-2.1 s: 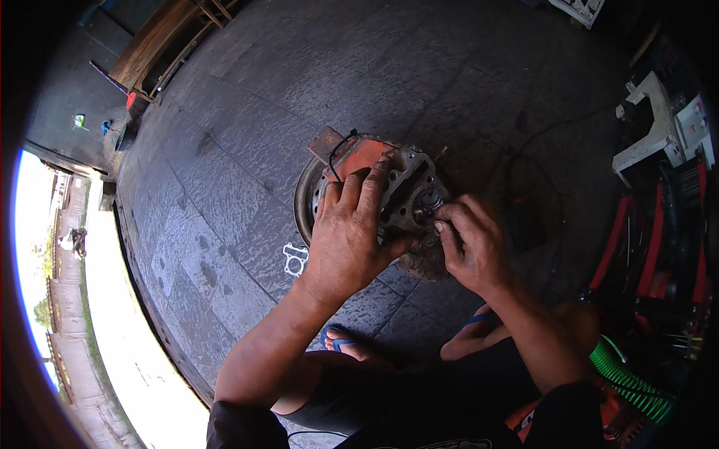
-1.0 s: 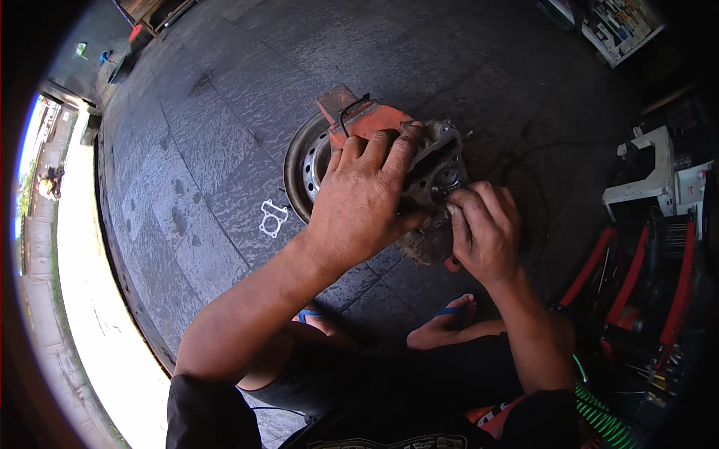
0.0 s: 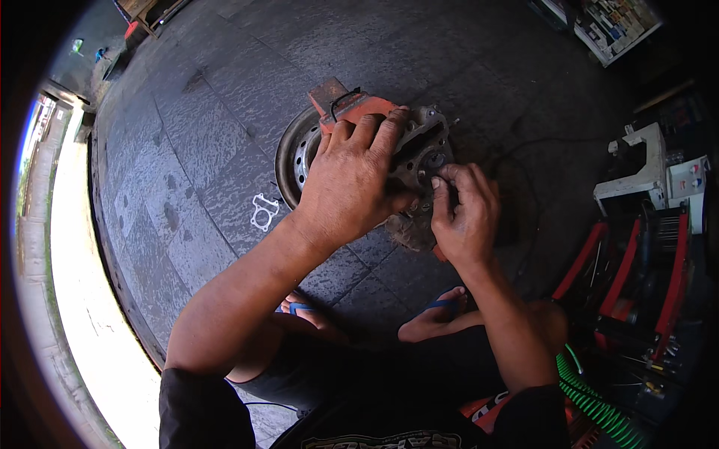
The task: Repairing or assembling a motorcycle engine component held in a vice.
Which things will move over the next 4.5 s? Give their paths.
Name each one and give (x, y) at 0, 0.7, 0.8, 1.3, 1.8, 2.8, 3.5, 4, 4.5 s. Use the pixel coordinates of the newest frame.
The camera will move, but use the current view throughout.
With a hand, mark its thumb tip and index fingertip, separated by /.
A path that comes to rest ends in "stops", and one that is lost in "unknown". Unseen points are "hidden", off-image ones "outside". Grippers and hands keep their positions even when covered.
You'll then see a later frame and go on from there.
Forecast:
right hand: (440, 179)/(443, 171) (441, 182)/(442, 173) (440, 181)/(443, 173) (440, 183)/(440, 174) (442, 177)/(442, 170) (441, 167)/(442, 164) (451, 162)/(449, 153) (446, 167)/(439, 161) (443, 167)/(438, 162)

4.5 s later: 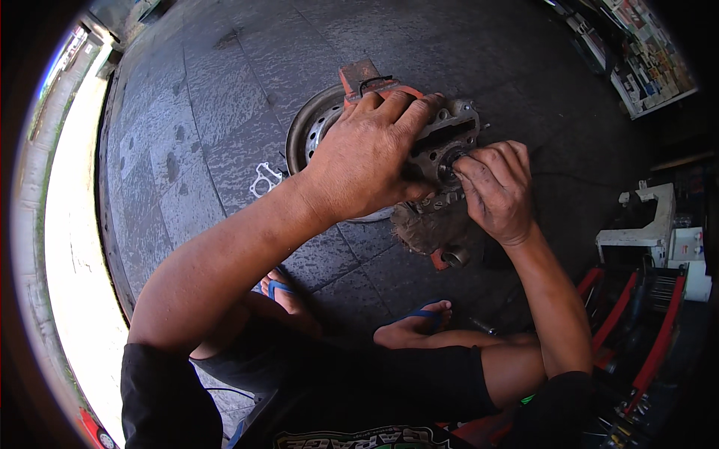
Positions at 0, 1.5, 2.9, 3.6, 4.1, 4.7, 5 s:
small gray piece of sandpaper: (453, 167) (455, 166) (454, 177) hidden hidden (464, 190) (460, 186)
left hand: (416, 184)/(432, 94) (422, 179)/(434, 89) (420, 183)/(433, 98) (441, 165)/(446, 112) (433, 177)/(439, 102) (418, 187)/(432, 101) (419, 187)/(430, 99)
right hand: (460, 167)/(457, 160) (460, 172)/(459, 165) (463, 182)/(464, 173) (469, 180)/(473, 179) (466, 181)/(467, 181) (470, 195)/(472, 183) (460, 192)/(464, 184)

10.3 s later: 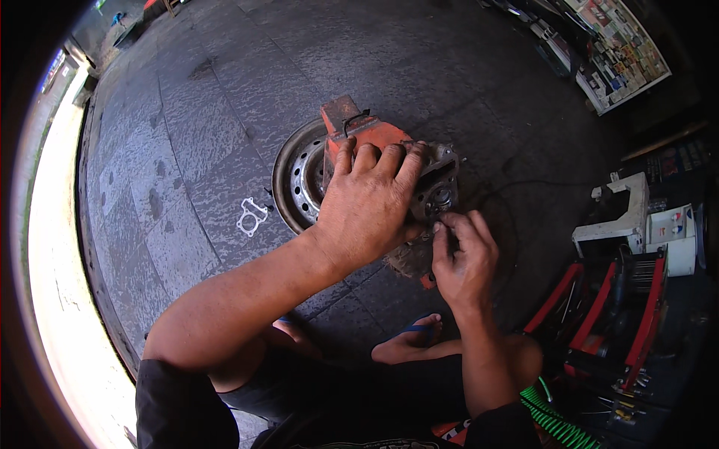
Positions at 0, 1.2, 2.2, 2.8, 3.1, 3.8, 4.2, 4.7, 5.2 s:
small gray piece of sandpaper: (437, 220) (463, 205) (444, 205) (442, 203) (438, 203) (442, 215) (433, 212) (461, 206) (453, 189)
left hand: (410, 225)/(420, 141) (414, 224)/(420, 142) (410, 221)/(415, 144) (408, 220)/(413, 143) (410, 218)/(416, 139) (411, 218)/(417, 137) (403, 217)/(412, 141) (403, 218)/(412, 140) (391, 214)/(410, 131)
right hand: (442, 223)/(443, 214) (464, 208)/(465, 200) (449, 209)/(450, 200) (448, 204)/(448, 198) (449, 203)/(450, 197) (447, 217)/(449, 208) (435, 214)/(437, 209) (464, 211)/(467, 200) (445, 200)/(452, 187)

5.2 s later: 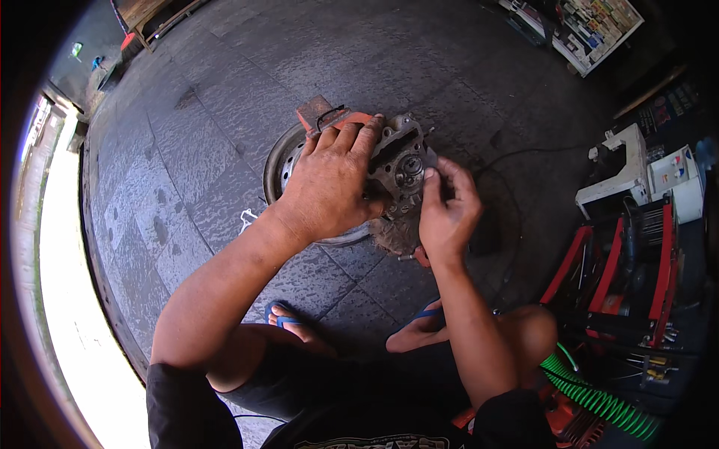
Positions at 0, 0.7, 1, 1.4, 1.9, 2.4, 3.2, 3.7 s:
small gray piece of sandpaper: (429, 162) (390, 186) (405, 183) (429, 177) (486, 176) hidden hidden hidden
left hand: (372, 195)/(374, 113) (358, 177)/(372, 112) (353, 176)/(368, 113) (353, 176)/(371, 111) (346, 175)/(374, 112) (276, 100)/(274, 105) (291, 60)/(290, 47) (149, 399)/(146, 413)
right hand: (423, 173)/(427, 159) (392, 188)/(394, 178) (415, 186)/(419, 182) (427, 182)/(433, 177) (480, 183)/(484, 182) (507, 197)/(513, 188) (517, 219)/(511, 230) (578, 370)/(561, 382)

